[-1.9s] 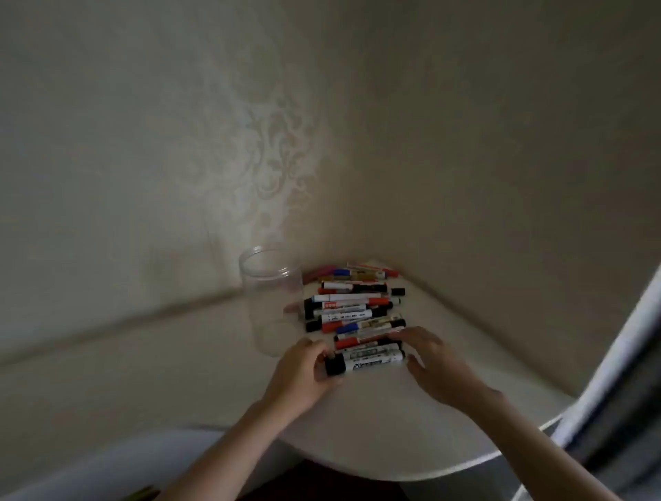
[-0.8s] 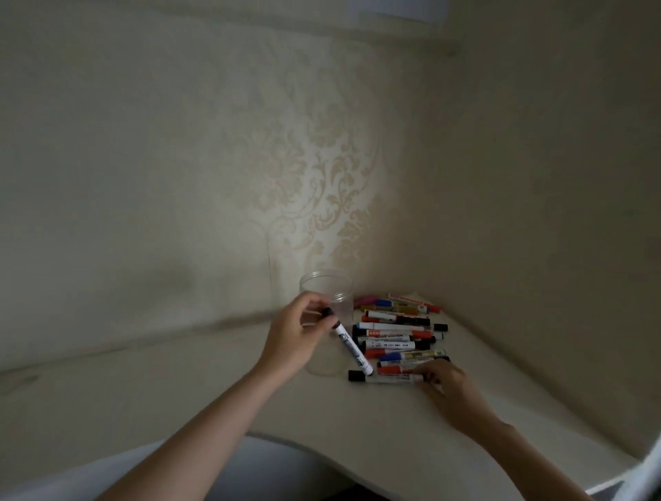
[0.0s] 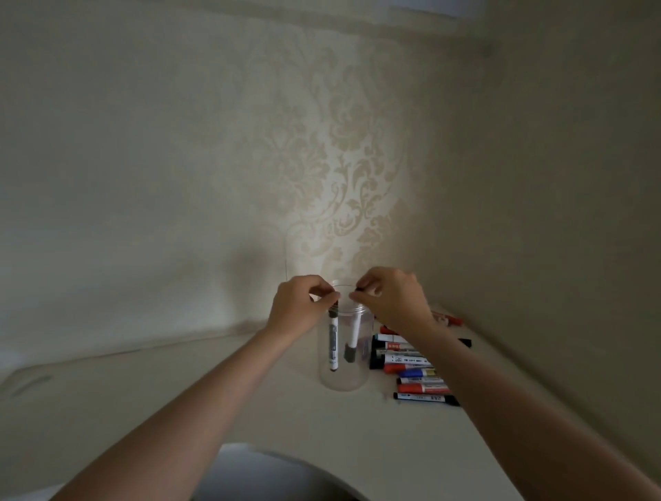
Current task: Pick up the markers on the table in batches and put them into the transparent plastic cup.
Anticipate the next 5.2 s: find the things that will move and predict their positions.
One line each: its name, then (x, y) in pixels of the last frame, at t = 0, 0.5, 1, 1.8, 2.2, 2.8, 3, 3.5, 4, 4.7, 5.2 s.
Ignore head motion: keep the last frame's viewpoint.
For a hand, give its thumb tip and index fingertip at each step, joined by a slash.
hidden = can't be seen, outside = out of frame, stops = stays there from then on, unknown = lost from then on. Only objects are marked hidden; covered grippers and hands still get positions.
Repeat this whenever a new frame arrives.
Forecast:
white marker with black cap: (354, 331) (345, 356) (345, 356) (345, 356) (345, 356) hidden hidden hidden hidden hidden hidden
pair of red and black markers: (426, 394) (426, 394) (424, 401) (364, 256) (339, 314) (337, 345) (337, 345) (337, 345) (337, 345) hidden hidden
white marker with black cap: (423, 380) (423, 380) (440, 383) (446, 267) (367, 302) hidden hidden hidden hidden hidden hidden
white marker with black ends: (411, 359) (411, 359) (411, 359) (411, 359) (411, 359) (411, 359) (418, 358) (415, 374) (422, 360) (331, 311) hidden
pair of blue-capped and red-capped markers: (415, 370) (415, 370) (415, 370) (415, 370) (415, 370) (415, 370) (433, 377) (450, 394) (462, 395) (442, 313) (348, 301)
left hand: (335, 292)/(332, 294) (407, 398)/(408, 382) (403, 401)/(405, 390) (340, 244)/(341, 234) (333, 293)/(333, 284) (406, 379)/(420, 357) (395, 378)/(417, 346) (405, 387)/(418, 360) (417, 351)/(414, 346) (333, 280)/(333, 273) (333, 327)/(329, 322)
right hand: (350, 292)/(356, 288) (469, 359)/(455, 355) (473, 391)/(462, 376) (473, 253)/(489, 246) (369, 275)/(372, 265) (455, 381)/(452, 354) (451, 380)/(451, 352) (460, 397)/(457, 379) (473, 415)/(471, 395) (467, 309)/(464, 303) (343, 286)/(343, 277)

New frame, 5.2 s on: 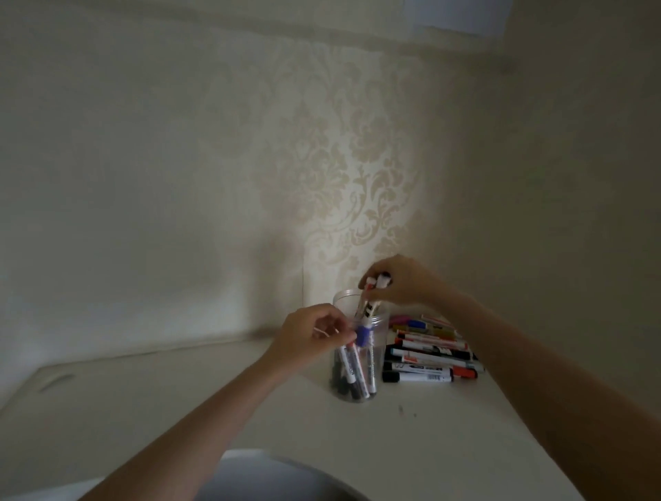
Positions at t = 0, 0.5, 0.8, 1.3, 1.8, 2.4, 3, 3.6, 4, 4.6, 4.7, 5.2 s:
pair of blue-capped and red-capped markers: (369, 310) (357, 328) (357, 328) (357, 328) (357, 328) (357, 328) hidden hidden hidden hidden hidden hidden
pair of white markers with black caps: (418, 373) (418, 373) (418, 373) (425, 382) (408, 382) (316, 265) (320, 298) (324, 325) hidden hidden hidden hidden
white marker with red cap: (446, 371) (446, 371) (446, 371) (446, 371) (446, 371) (446, 371) (446, 371) (446, 371) (430, 428) (373, 259) (356, 272) (343, 293)
white marker with black ends: hidden hidden hidden hidden hidden (425, 368) (425, 368) (407, 388) (400, 323) (326, 307) (328, 317) (328, 317)
white marker with black cap: hidden hidden hidden hidden (437, 371) (443, 357) (424, 359) (463, 399) (468, 384) stops
left hand: (352, 336)/(348, 330) (418, 400)/(410, 367) (386, 390)/(381, 356) (396, 387)/(397, 371) (373, 373)/(382, 365) (289, 253)/(295, 247) (359, 311)/(362, 305) (389, 394)/(390, 383) (380, 321)/(381, 327) (328, 285)/(313, 298) (326, 281)/(316, 279) (323, 285)/(322, 286)
right hand: (363, 295)/(362, 286) (465, 365)/(458, 352) (470, 382)/(471, 356) (463, 381)/(455, 361) (451, 385)/(444, 370) (454, 364)/(451, 354) (420, 358)/(418, 355) (425, 404)/(423, 383) (430, 445)/(432, 427) (378, 244)/(392, 226) (358, 251)/(368, 235) (336, 274)/(343, 260)

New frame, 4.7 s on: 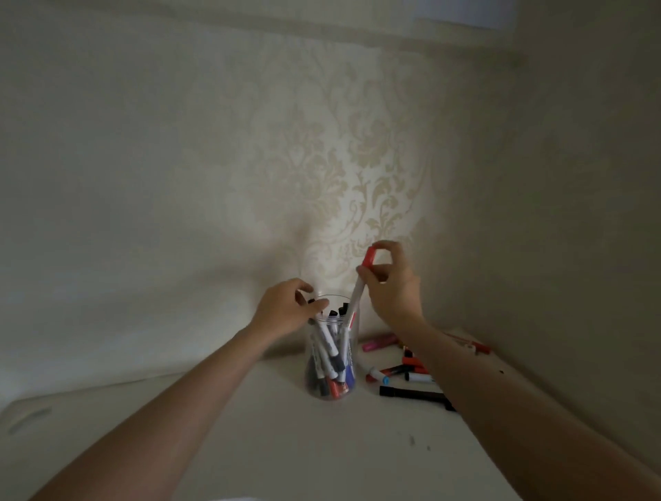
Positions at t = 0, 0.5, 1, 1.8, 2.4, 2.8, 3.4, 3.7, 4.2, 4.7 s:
white marker with light blue end: (377, 375) (377, 375) (377, 375) (408, 315) (326, 336) (327, 359) stops
white marker with red cap: (358, 289) (344, 313) (344, 334) stops
all-black marker: (415, 395) (415, 395) (410, 393) (433, 341) (359, 282) (345, 347) stops
white marker with black cap: (488, 415) (488, 415) (488, 415) (488, 415) (488, 415) (488, 415) (503, 415) (505, 390) (456, 405) (465, 417)
red and black pen: (393, 371) (393, 371) (393, 371) (393, 371) (393, 371) (393, 371) (397, 377) (400, 366) (317, 283) (330, 332)
white marker with long black cap: (445, 382) (445, 382) (445, 382) (445, 382) (445, 382) (445, 382) (445, 382) (445, 382) (445, 382) (469, 423)
left hand: (325, 299)/(314, 296) (323, 303)/(322, 304) (382, 348)/(390, 340) (398, 285)/(398, 277) (323, 292)/(319, 291) (340, 295)/(338, 292) (397, 384)/(389, 366) (388, 362)/(387, 351) (297, 272)/(290, 267) (321, 283)/(323, 292)
right hand: (360, 266)/(371, 248) (336, 292)/(343, 276) (404, 390)/(407, 374) (454, 336)/(455, 329) (363, 265)/(362, 250) (380, 311)/(374, 290) (518, 427)/(512, 417) (515, 403)/(520, 393) (470, 424)/(473, 417) (497, 449)/(483, 422)

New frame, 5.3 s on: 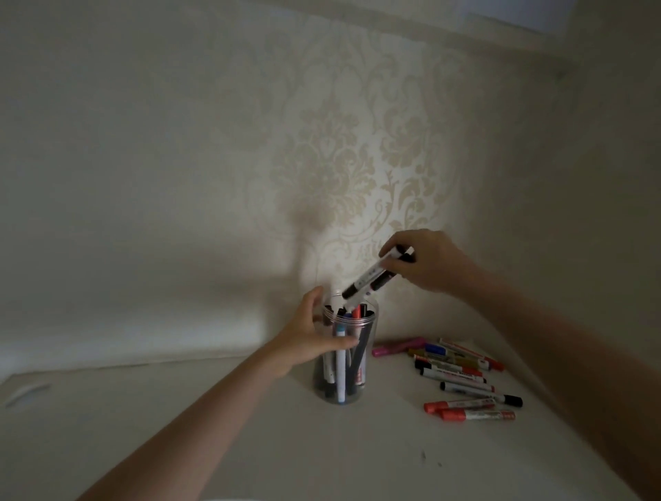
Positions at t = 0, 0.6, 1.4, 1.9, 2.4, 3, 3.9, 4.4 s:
transparent plastic cup: (346, 349) (346, 349) (384, 364) (386, 364) (385, 379) (399, 361) stops
white marker with black cap: (372, 274) (352, 330) hidden hidden hidden hidden hidden hidden
white marker with long black cap: (372, 286) (359, 343) hidden hidden hidden hidden hidden hidden
pair of red-capped white markers: (470, 411) (470, 411) (470, 411) (484, 422) (495, 439) (535, 383) (431, 340) (418, 353)
left hand: (357, 343)/(324, 290) (353, 351)/(333, 296) (409, 372)/(366, 313) (413, 375)/(371, 326) (403, 396)/(356, 327) (409, 409)/(389, 334) stops
right hand: (381, 260)/(381, 254) (353, 300)/(351, 296) (507, 409)/(486, 381) (500, 435)/(488, 417) (516, 477)/(504, 452) (560, 406)/(555, 414) (449, 336)/(432, 317) (418, 341)/(412, 342)

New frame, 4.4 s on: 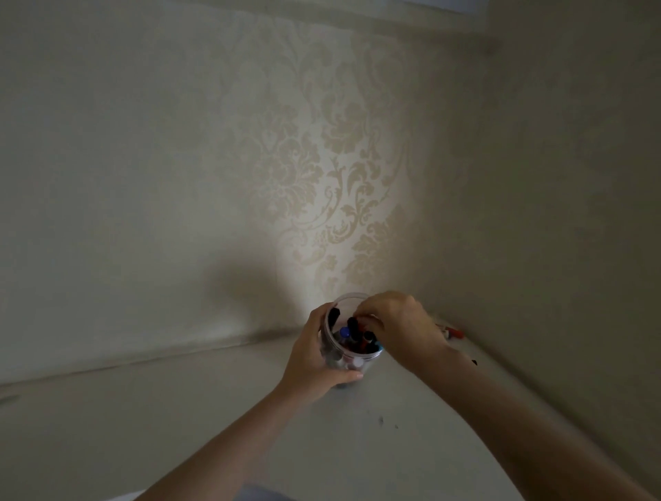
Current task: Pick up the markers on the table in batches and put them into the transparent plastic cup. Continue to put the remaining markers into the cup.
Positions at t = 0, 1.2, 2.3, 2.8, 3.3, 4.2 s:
transparent plastic cup: (351, 334) (352, 348) (350, 345) (343, 336) (334, 336) (329, 337)
left hand: (363, 377)/(341, 308) (353, 396)/(343, 315) (357, 389)/(348, 314) (347, 382)/(332, 311) (341, 380)/(325, 312) (333, 368)/(317, 307)
right hand: (363, 314)/(358, 317) (364, 374)/(376, 321) (348, 355)/(363, 337) (353, 342)/(358, 332) (374, 337)/(373, 331) (454, 371)/(451, 355)

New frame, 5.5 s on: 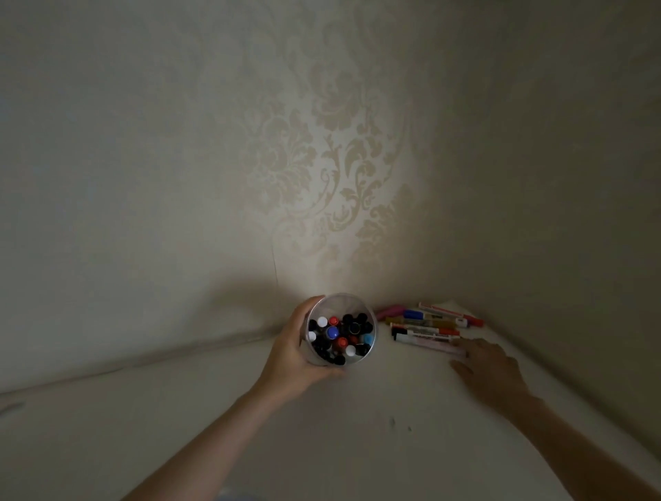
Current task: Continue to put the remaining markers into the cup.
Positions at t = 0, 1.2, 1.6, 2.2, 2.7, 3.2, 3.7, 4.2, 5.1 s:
white marker with black cap: (423, 334) (423, 334) (423, 334) (392, 292) hidden hidden hidden hidden hidden
white marker with red cap: (429, 330) (429, 330) (429, 330) (429, 330) (421, 341) (416, 350) (416, 335) (422, 357) (366, 307)
gold marker: (421, 323) (421, 323) (421, 323) (421, 323) (421, 323) (421, 323) (421, 323) (422, 347) (363, 302)
left hand: (346, 371)/(326, 301) (348, 368)/(325, 300) (353, 364)/(326, 295) (349, 366)/(326, 303) (351, 367)/(330, 301) (349, 368)/(327, 301) (351, 357)/(327, 295) (349, 370)/(323, 302) (347, 366)/(324, 302)
right hand: (453, 357)/(456, 337) (433, 304)/(424, 292) (448, 351)/(454, 332) (411, 293)/(414, 275) (382, 303)/(383, 285) (440, 363)/(437, 356) (431, 341)/(443, 320) (441, 365)/(444, 341) (403, 310)/(394, 289)

